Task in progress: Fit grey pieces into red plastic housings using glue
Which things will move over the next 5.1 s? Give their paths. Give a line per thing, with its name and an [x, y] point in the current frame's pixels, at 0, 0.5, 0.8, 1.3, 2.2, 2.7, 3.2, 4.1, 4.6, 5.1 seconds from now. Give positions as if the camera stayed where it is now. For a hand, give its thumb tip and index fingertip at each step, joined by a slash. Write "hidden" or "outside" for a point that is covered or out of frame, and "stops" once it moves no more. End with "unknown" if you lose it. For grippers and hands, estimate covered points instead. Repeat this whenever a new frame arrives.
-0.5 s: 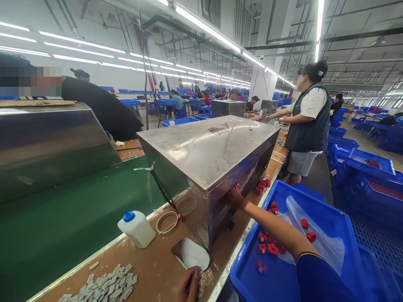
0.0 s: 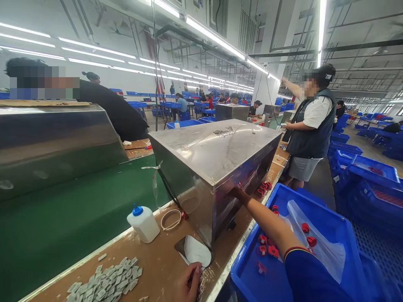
white plastic bag: [315, 239] [315, 239] [315, 239] [315, 239] [315, 239] [315, 243] [315, 247] [318, 269] stops
large handful of red housings: [268, 243] [268, 243] [268, 243] [268, 243] [268, 243] [268, 243] [268, 243] [273, 229] [272, 236] [273, 237]
left hand: [201, 266]/[203, 269] [204, 266]/[205, 268] [205, 266]/[206, 268] [204, 267]/[204, 270] [205, 268]/[205, 270] [205, 267]/[205, 268] [259, 286]/[259, 272] [280, 251]/[279, 234] [281, 251]/[276, 232] [284, 246]/[271, 226]

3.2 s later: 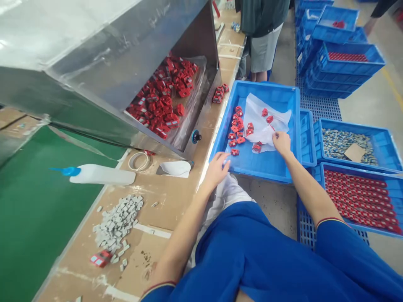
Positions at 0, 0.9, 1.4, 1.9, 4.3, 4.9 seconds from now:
white plastic bag: [266, 123] [267, 135] stops
left hand: [228, 163]/[228, 157] [244, 139]/[242, 129] [244, 139]/[239, 129] [245, 134]/[234, 126] [176, 82]/[171, 80] [167, 79]/[164, 73]
right hand: [272, 136]/[270, 136] [229, 118]/[231, 115] [237, 128]/[241, 126] [244, 131]/[247, 131] [219, 90]/[218, 95] [274, 152]/[271, 153]

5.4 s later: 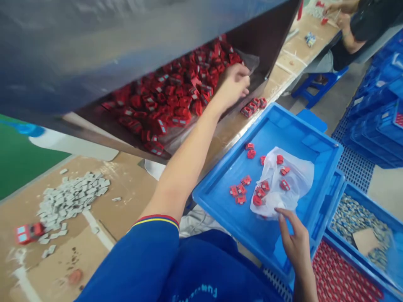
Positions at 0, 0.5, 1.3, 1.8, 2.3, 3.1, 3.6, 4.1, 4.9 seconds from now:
handful of red housings: [239, 191] [242, 189] [263, 154] hidden hidden hidden hidden hidden hidden
small handful of red housings: [251, 151] [251, 151] [251, 151] [251, 151] [251, 151] [256, 159] [251, 161] [245, 164] [221, 90]
handful of red housings: [261, 193] [261, 193] [261, 193] [261, 193] [261, 193] [255, 192] [251, 192] [255, 192] [279, 203]
left hand: [238, 78]/[240, 79] [241, 215]/[256, 189] [259, 172]/[269, 152] unknown
right hand: [279, 220]/[273, 215] [253, 235]/[250, 229] [253, 240]/[250, 236] unknown

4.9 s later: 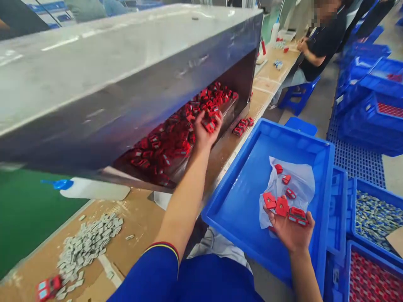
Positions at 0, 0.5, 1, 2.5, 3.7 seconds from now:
handful of red housings: [285, 209] [282, 212] [279, 214] hidden hidden

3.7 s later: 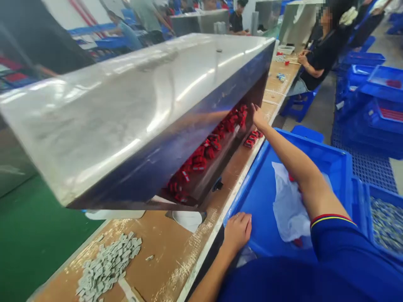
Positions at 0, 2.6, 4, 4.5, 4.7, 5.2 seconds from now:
left hand: [248, 220]/[251, 218] [311, 266]/[311, 243] [207, 178]/[207, 170] [197, 171]/[199, 165] [191, 166]/[193, 161] [222, 209]/[222, 195]
right hand: [249, 103]/[247, 108] [233, 114]/[230, 117] [227, 161]/[221, 158] [210, 162]/[203, 156] [203, 173]/[193, 168] [207, 179]/[199, 176]

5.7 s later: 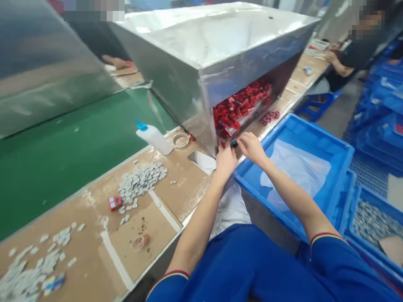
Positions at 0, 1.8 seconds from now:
blue plastic tray: [295, 172] [339, 200]
white plastic bag: [296, 174] [356, 211]
left hand: [234, 152]/[232, 137] [306, 187]/[299, 177]
right hand: [237, 142]/[235, 144] [315, 253]/[303, 247]

